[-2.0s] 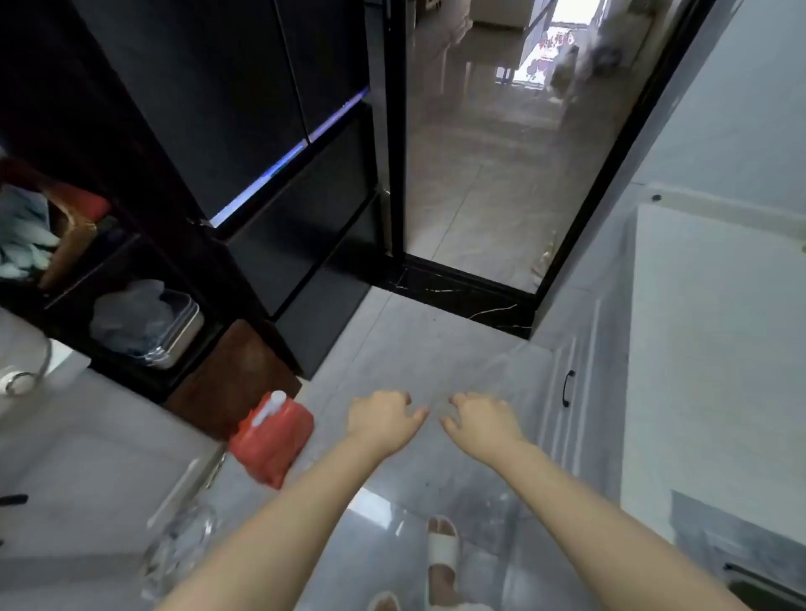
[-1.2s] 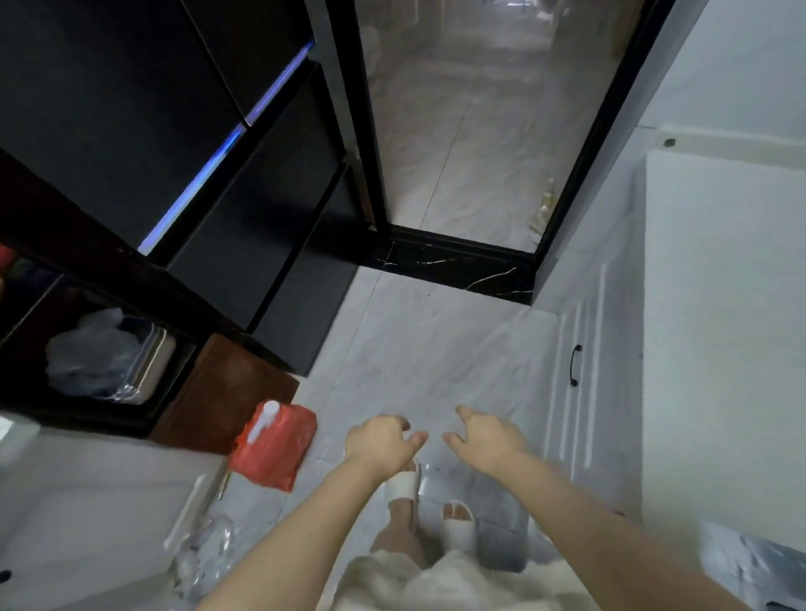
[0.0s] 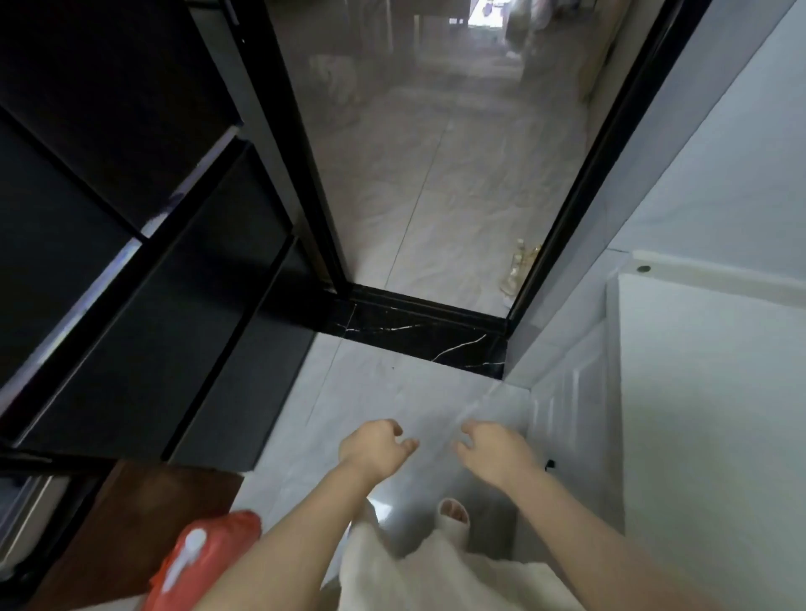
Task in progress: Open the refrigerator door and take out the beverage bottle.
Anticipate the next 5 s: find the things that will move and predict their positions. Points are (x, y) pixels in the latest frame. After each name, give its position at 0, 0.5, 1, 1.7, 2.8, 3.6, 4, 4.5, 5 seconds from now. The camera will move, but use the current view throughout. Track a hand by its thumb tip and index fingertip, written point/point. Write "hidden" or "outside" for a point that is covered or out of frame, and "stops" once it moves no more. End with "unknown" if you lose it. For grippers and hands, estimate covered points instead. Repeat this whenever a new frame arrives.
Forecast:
dark gray refrigerator door: (50, 252) (50, 252) (50, 252) (50, 252) (50, 252) outside outside outside outside
left hand: (416, 433)/(397, 425) (418, 342)/(402, 341) (361, 281)/(350, 290) (312, 255)/(307, 276) (99, 253)/(128, 277) (63, 252)/(105, 271) (80, 265)/(122, 280) (91, 254)/(128, 281) (91, 237)/(27, 259)
right hand: (458, 437)/(465, 432) (455, 348)/(467, 355) (397, 266)/(405, 265) (332, 227)/(331, 228) (136, 247)/(151, 256) (97, 223)/(118, 252) (110, 223)/(136, 263) (136, 242)/(160, 260) (126, 217)/(71, 174)

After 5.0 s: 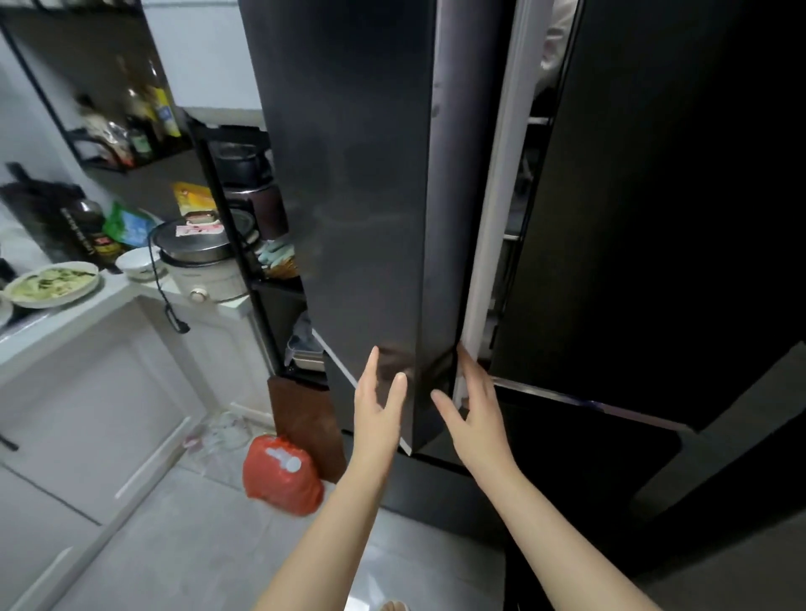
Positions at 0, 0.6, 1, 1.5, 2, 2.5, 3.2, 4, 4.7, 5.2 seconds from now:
dark gray refrigerator door: (371, 202) (371, 142) (356, 102) (215, 64) (150, 20) (152, 22) (169, 48) (116, 48) stops
left hand: (402, 373)/(376, 343) (384, 340)/(341, 281) (359, 279)/(363, 205) (234, 274)/(172, 167) (132, 254)/outside (155, 220)/(64, 110) (186, 199)/(96, 102) (282, 177)/(279, 110) (347, 104)/(364, 47) (363, 98)/(344, 29)
right hand: (432, 388)/(457, 341) (428, 345)/(468, 291) (362, 355)/(407, 299) (272, 303)/(288, 241) (170, 280)/(173, 208) (205, 245)/(215, 169) (234, 208)/(233, 125) (328, 198)/(327, 142) (373, 154)/(380, 105) (390, 124)/(398, 81)

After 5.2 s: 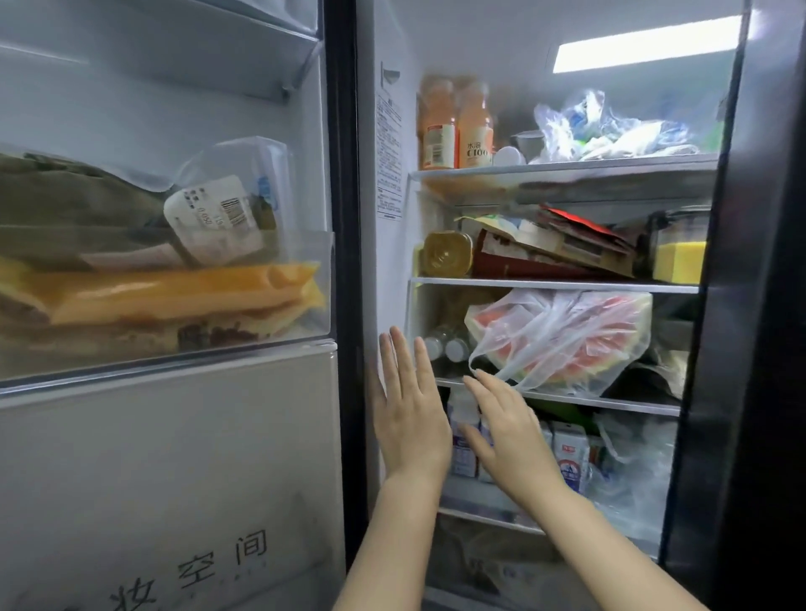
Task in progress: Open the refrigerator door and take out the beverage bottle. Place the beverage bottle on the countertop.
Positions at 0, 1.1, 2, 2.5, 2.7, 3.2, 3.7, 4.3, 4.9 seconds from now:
pale beverage bottle with white cap: (457, 346) hidden (434, 349) (455, 371) (476, 389) outside outside hidden hidden
left hand: (424, 391)/(410, 333) (414, 386)/(400, 340) (403, 386)/(397, 344) (446, 383)/(421, 330) (488, 408)/(454, 348) outside/(568, 544) outside unknown
right hand: (458, 420)/(464, 372) (419, 361)/(420, 339) (413, 362)/(424, 349) (453, 369)/(461, 353) (485, 374)/(486, 360) (561, 519)/(556, 504) outside unknown

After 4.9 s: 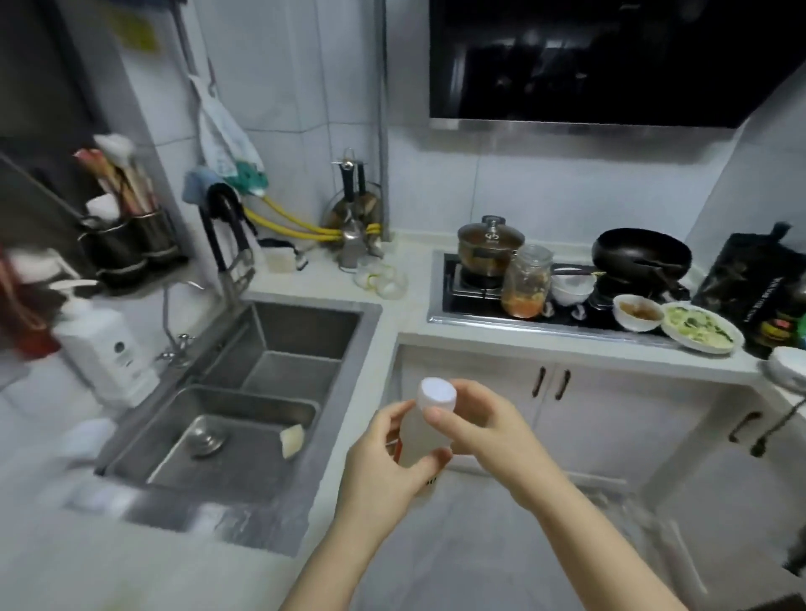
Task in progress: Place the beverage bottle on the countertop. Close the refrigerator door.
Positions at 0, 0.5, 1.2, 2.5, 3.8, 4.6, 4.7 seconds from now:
pale beverage bottle with white cap: (426, 437) (250, 592) outside hidden hidden hidden hidden
left hand: (450, 455)/(418, 403) (281, 599)/(237, 572) outside (686, 411)/(681, 351) outside unknown
right hand: (427, 410)/(428, 387) (234, 594)/(228, 557) outside/(163, 609) (744, 353)/(773, 287) unknown

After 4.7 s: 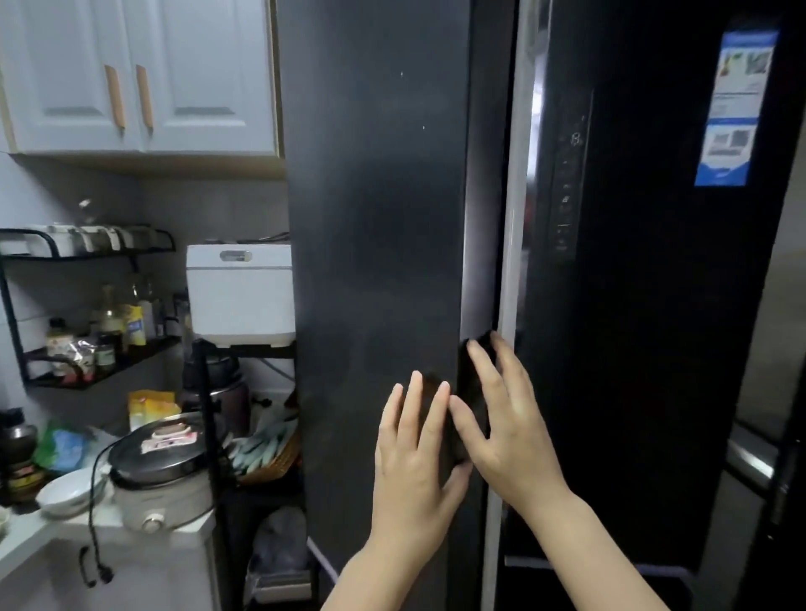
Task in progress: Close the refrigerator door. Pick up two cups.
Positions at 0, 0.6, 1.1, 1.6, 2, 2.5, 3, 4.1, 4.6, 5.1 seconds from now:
dark gray refrigerator door: (397, 290) (434, 266) (429, 263) (440, 295) (440, 295) (440, 295) hidden hidden hidden hidden
left hand: (467, 462)/(444, 381) (500, 426)/(487, 355) (502, 419)/(484, 349) (479, 404)/(482, 350) (388, 499)/(379, 450) outside outside unknown
right hand: (450, 398)/(468, 337) (508, 350)/(510, 303) (504, 340)/(510, 300) (504, 346)/(511, 301) (421, 457)/(418, 417) outside outside unknown

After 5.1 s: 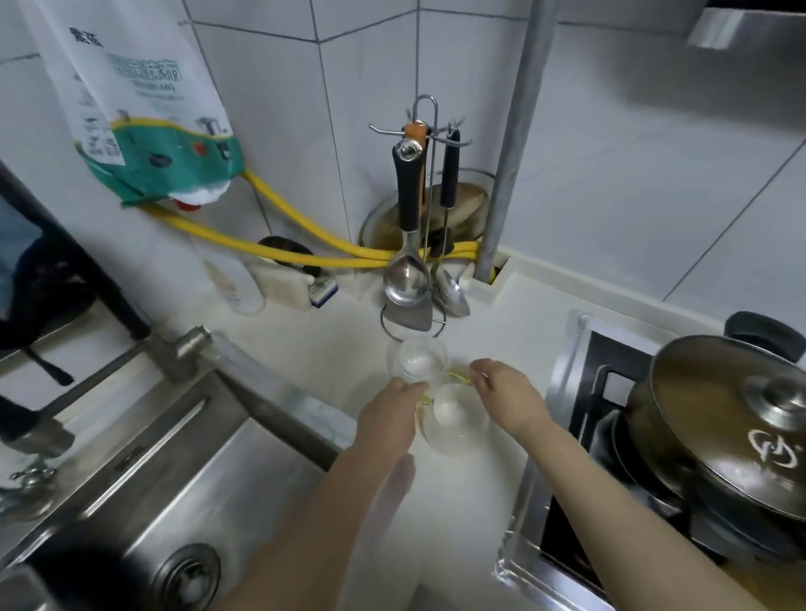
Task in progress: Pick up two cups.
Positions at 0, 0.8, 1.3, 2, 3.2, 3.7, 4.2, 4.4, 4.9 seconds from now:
textured glass cup with yellow handle: (453, 418) (422, 434) (285, 510) outside hidden hidden hidden hidden hidden
textured glass cup with yellow handle: (419, 362) (413, 366) (327, 417) outside outside outside outside outside hidden
left hand: (410, 406)/(427, 380) (395, 454)/(395, 463) (274, 551)/(278, 559) outside unknown
right hand: (477, 372)/(475, 381) (447, 381)/(449, 396) (361, 438)/(358, 453) outside outside outside outside unknown

